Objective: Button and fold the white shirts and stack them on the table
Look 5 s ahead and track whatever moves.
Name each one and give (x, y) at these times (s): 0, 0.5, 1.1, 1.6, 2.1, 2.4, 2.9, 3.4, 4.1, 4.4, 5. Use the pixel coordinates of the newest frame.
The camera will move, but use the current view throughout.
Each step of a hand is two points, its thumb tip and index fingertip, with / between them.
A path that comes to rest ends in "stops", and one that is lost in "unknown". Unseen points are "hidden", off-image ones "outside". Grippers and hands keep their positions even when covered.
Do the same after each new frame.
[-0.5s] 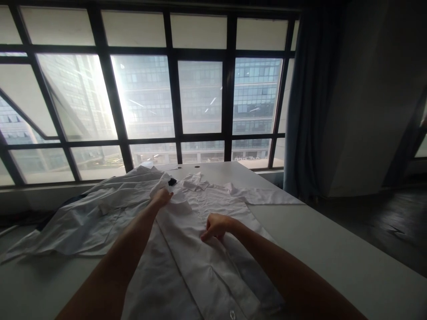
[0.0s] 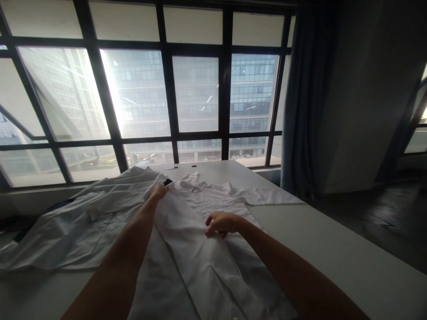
white long-sleeved shirt: (202, 238) (206, 237) (207, 239) (205, 244) (205, 250) (207, 241) stops
right hand: (207, 238)/(207, 228) (215, 240)/(217, 233) (230, 249)/(227, 237) (240, 253)/(226, 237) (249, 261)/(237, 239) (204, 236)/(201, 217) (207, 276)/(199, 241) (215, 308)/(198, 252) (213, 272)/(209, 240) (218, 266)/(214, 238) (283, 198)/(291, 199)

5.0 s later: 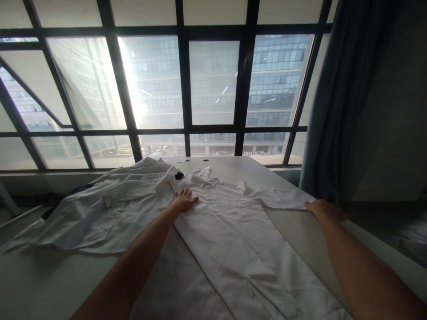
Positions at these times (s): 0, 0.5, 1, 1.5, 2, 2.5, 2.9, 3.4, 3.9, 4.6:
white long-sleeved shirt: (217, 238) (220, 244) (214, 243) (208, 252) (204, 251) (203, 250) (204, 246) (204, 247) (207, 246) (209, 233)
left hand: (198, 198)/(191, 192) (192, 184)/(194, 189) (198, 197)/(196, 196) (156, 224)/(159, 220) (146, 242)/(147, 236) outside/(162, 306) (156, 265)/(160, 260) (143, 288)/(141, 278) (158, 260)/(156, 253) (193, 200)/(192, 198)
right hand: (306, 203)/(316, 205) (255, 176)/(250, 173) (240, 217)/(238, 208) (238, 224)/(236, 225) (239, 219)/(234, 220) (245, 224)/(236, 223) (242, 220)/(238, 214) (241, 221)/(240, 213) (239, 215)/(239, 207) (223, 198)/(227, 191)

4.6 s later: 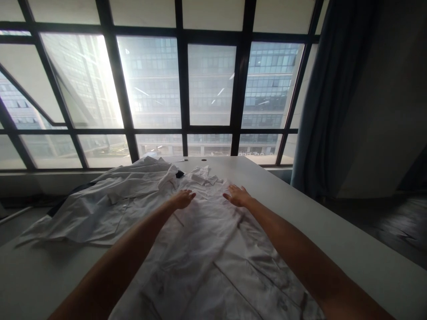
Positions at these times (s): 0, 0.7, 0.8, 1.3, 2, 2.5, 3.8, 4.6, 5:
white long-sleeved shirt: (210, 236) (210, 236) (210, 236) (210, 236) (210, 236) (210, 236) (210, 236) (210, 236) (214, 224)
left hand: (195, 196)/(194, 195) (193, 186)/(190, 182) (195, 187)/(191, 182) (196, 187)/(193, 182) (203, 197)/(197, 192) (193, 196)/(188, 190) (192, 243)/(194, 224) unknown
right hand: (223, 194)/(226, 187) (221, 185)/(221, 180) (219, 185)/(220, 180) (218, 185)/(219, 179) (221, 197)/(224, 190) (229, 196)/(233, 190) (255, 216)/(253, 209) (275, 222)/(263, 212) (271, 223)/(265, 213)

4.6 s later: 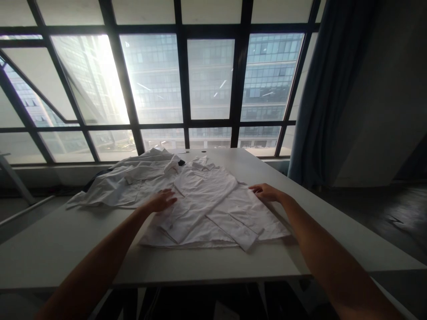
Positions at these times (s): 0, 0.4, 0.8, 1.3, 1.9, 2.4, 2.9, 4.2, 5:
white long-sleeved shirt: (209, 201) (208, 200) (209, 200) (218, 201) (217, 201) (219, 200) (219, 200) (219, 200) (219, 194)
right hand: (254, 194)/(248, 189) (252, 196)/(249, 190) (250, 196)/(249, 191) (250, 195)/(248, 192) (250, 195)/(249, 192) (214, 200)/(214, 200) (202, 236)/(191, 211) (205, 226)/(195, 203) (249, 193)/(256, 194)

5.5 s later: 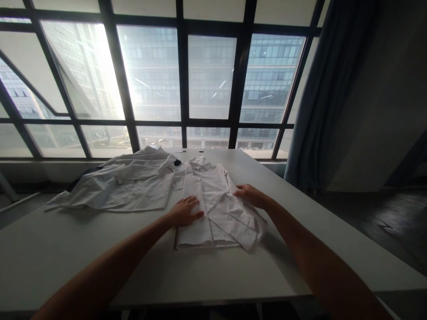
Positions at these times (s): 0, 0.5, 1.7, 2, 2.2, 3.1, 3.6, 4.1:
left hand: (203, 212)/(200, 202) (201, 209)/(200, 202) (207, 225)/(208, 208) unknown
right hand: (233, 195)/(229, 192) (210, 206)/(209, 198) (213, 223)/(208, 202) (216, 224)/(208, 207) (220, 234)/(210, 213) (225, 210)/(221, 205) (238, 213)/(235, 212) (247, 215)/(232, 207)

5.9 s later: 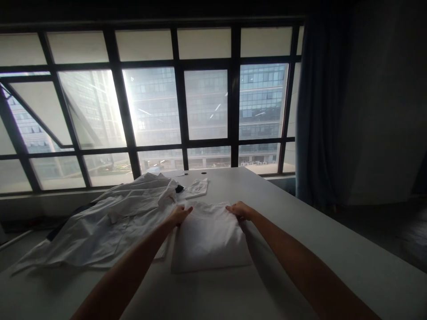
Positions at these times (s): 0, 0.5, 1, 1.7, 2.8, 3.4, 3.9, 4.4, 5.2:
white long-sleeved shirt: (209, 234) (210, 233) (210, 232) (210, 231) (212, 235) (215, 246) (216, 241) (216, 241) (223, 248)
left hand: (194, 207)/(188, 213) (190, 201)/(189, 203) (191, 201)/(189, 201) (189, 225)/(182, 222) (212, 257)/(211, 238) (195, 258)/(203, 240) (232, 290)/(226, 253) (226, 303)/(229, 261) (210, 262)/(210, 242)
right hand: (222, 208)/(228, 210) (227, 211)/(228, 206) (227, 202)/(227, 198) (234, 220)/(240, 219) (214, 255)/(212, 234) (227, 248)/(224, 231) (228, 240)/(227, 226) (240, 225)/(240, 214) (232, 221)/(236, 211)

